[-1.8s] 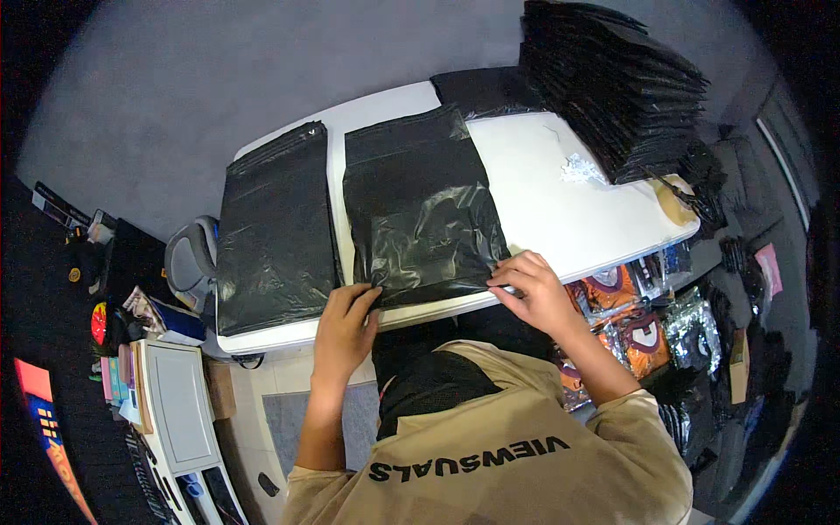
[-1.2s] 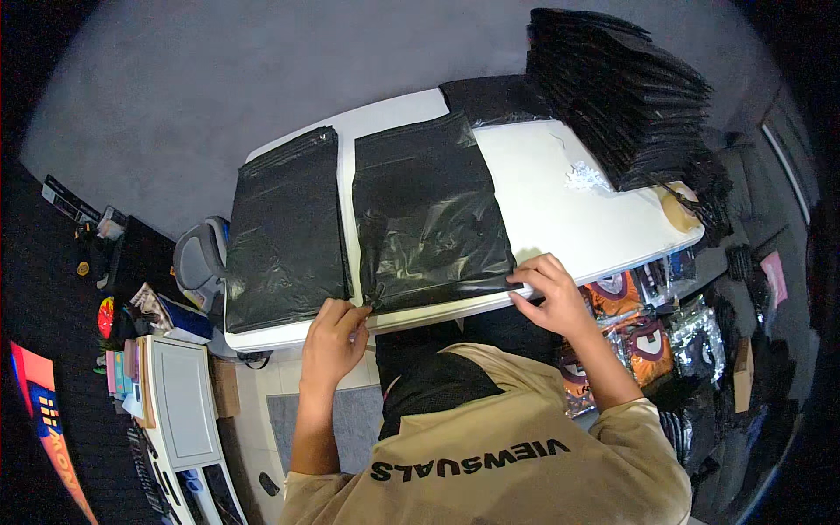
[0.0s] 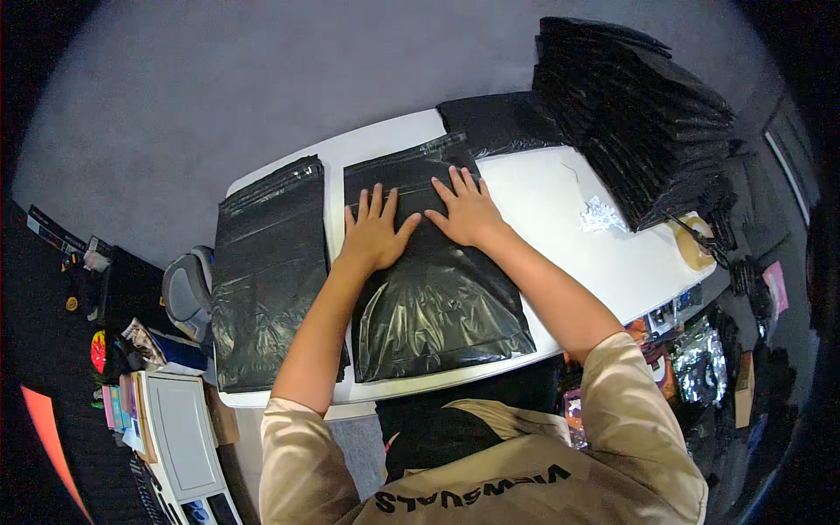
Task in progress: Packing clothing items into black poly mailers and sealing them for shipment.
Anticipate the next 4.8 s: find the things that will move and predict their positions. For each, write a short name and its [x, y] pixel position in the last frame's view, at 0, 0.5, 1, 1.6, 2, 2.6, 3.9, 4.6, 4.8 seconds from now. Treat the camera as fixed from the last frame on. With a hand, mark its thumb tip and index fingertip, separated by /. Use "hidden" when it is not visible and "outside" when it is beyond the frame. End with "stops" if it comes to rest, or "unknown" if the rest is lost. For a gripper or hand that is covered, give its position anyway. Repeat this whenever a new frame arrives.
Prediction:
left hand: [415, 217]/[390, 189] [387, 210]/[367, 183] [388, 190]/[371, 164] [415, 295]/[408, 243] [433, 293]/[407, 235] [420, 293]/[403, 245] [382, 221]/[374, 195] [367, 185]/[355, 161] [362, 182]/[354, 172]
right hand: [427, 213]/[435, 176] [395, 218]/[393, 182] [410, 188]/[409, 155] [425, 271]/[417, 231] [417, 273]/[415, 225] [428, 286]/[436, 231] [420, 216]/[419, 184] [420, 192]/[419, 168] [420, 193]/[417, 167]

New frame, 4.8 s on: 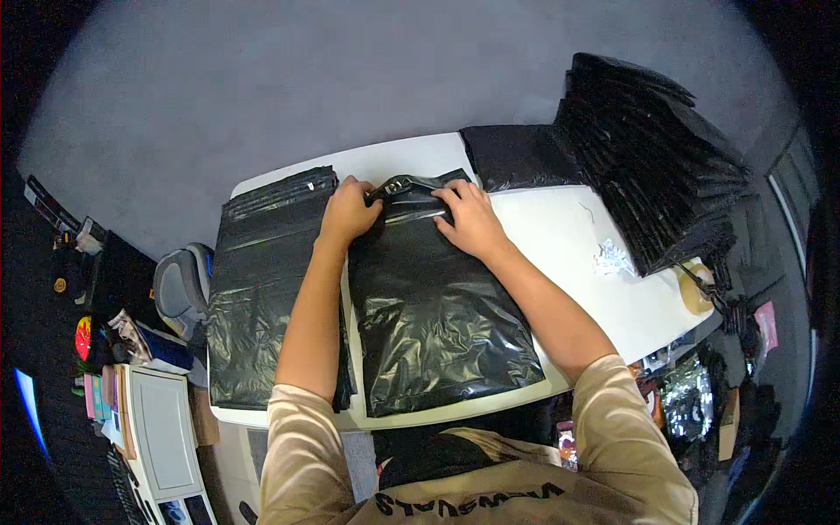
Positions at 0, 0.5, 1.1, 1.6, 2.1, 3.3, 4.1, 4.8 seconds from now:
left hand: [378, 201]/[370, 189] [372, 200]/[366, 183] [350, 203]/[346, 199] [363, 269]/[365, 260] [352, 277]/[354, 268] [349, 284]/[353, 275] stops
right hand: [437, 220]/[437, 192] [417, 188]/[408, 167] [487, 176]/[488, 168] [504, 238]/[503, 234] [505, 247]/[499, 241] [505, 256]/[502, 250] [508, 257]/[504, 252] [407, 249]/[408, 208]

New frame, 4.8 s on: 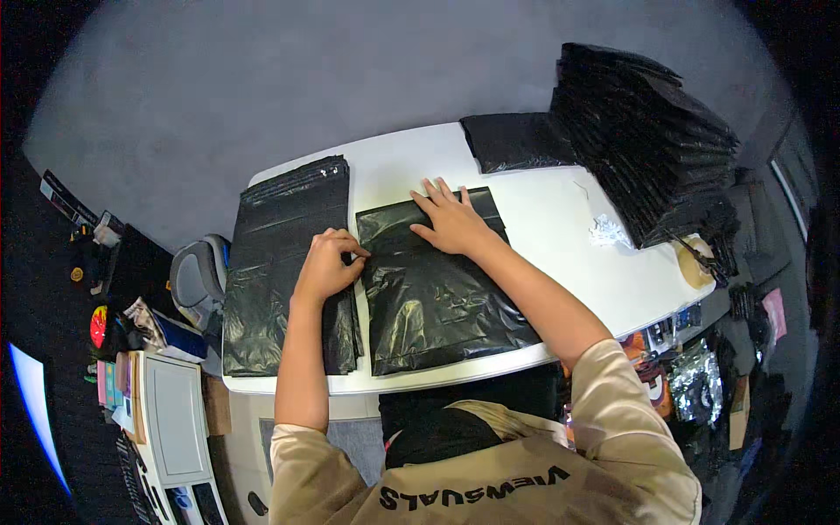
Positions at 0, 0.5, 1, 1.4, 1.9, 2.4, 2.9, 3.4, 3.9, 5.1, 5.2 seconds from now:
left hand: [358, 261]/[363, 255] [411, 230]/[403, 207] [442, 218]/[413, 197] [410, 220]/[380, 204] [485, 224]/[455, 198] [411, 219]/[384, 201] [453, 298]/[430, 246] [453, 297]/[427, 244] [419, 305]/[407, 257] [403, 204]/[399, 202] [404, 201]/[400, 198]
right hand: [412, 226]/[413, 190] [415, 230]/[414, 198] [425, 231]/[419, 197] [462, 221]/[475, 189] [464, 233]/[478, 191] [461, 229]/[483, 188] [434, 291]/[435, 242] [450, 290]/[463, 239] [485, 289]/[505, 244] [423, 205]/[420, 187] [416, 201]/[415, 194]

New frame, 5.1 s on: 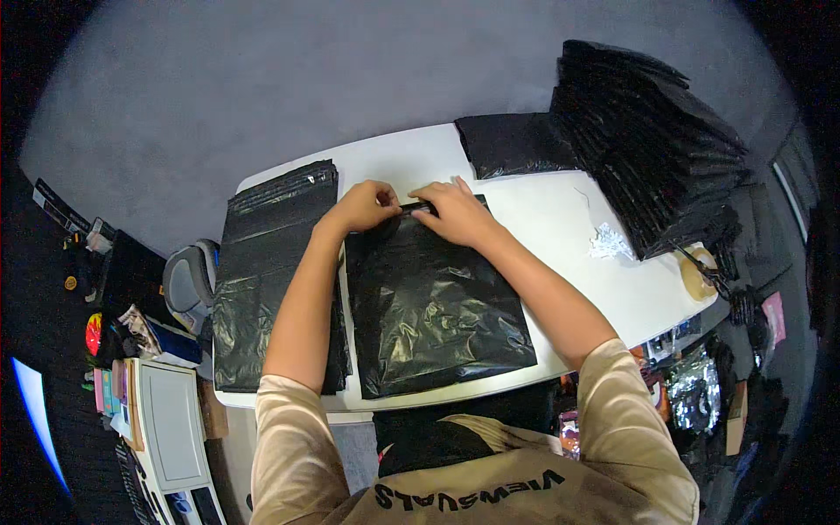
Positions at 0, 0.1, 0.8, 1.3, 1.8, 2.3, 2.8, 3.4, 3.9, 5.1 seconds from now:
black poly mailer: [433, 298] [435, 295] [434, 295] [433, 294] [432, 296] [438, 326] [439, 324] [438, 322] [436, 317] [455, 282]
left hand: [396, 212]/[391, 209] [397, 209]/[393, 206] [343, 213]/[340, 217] [340, 207]/[341, 213] [320, 231]/[320, 234] [342, 337]/[339, 332] [353, 346]/[349, 341] [335, 291]/[346, 272] [338, 278]/[347, 265] [363, 241]/[369, 228]
right hand: [416, 214]/[414, 195] [409, 210]/[408, 202] [453, 189]/[454, 185] [478, 189]/[479, 187] [499, 195]/[502, 193] [524, 305]/[526, 300] [523, 321]/[530, 310] [516, 260]/[498, 248] [506, 252]/[503, 245] [523, 223]/[521, 216]

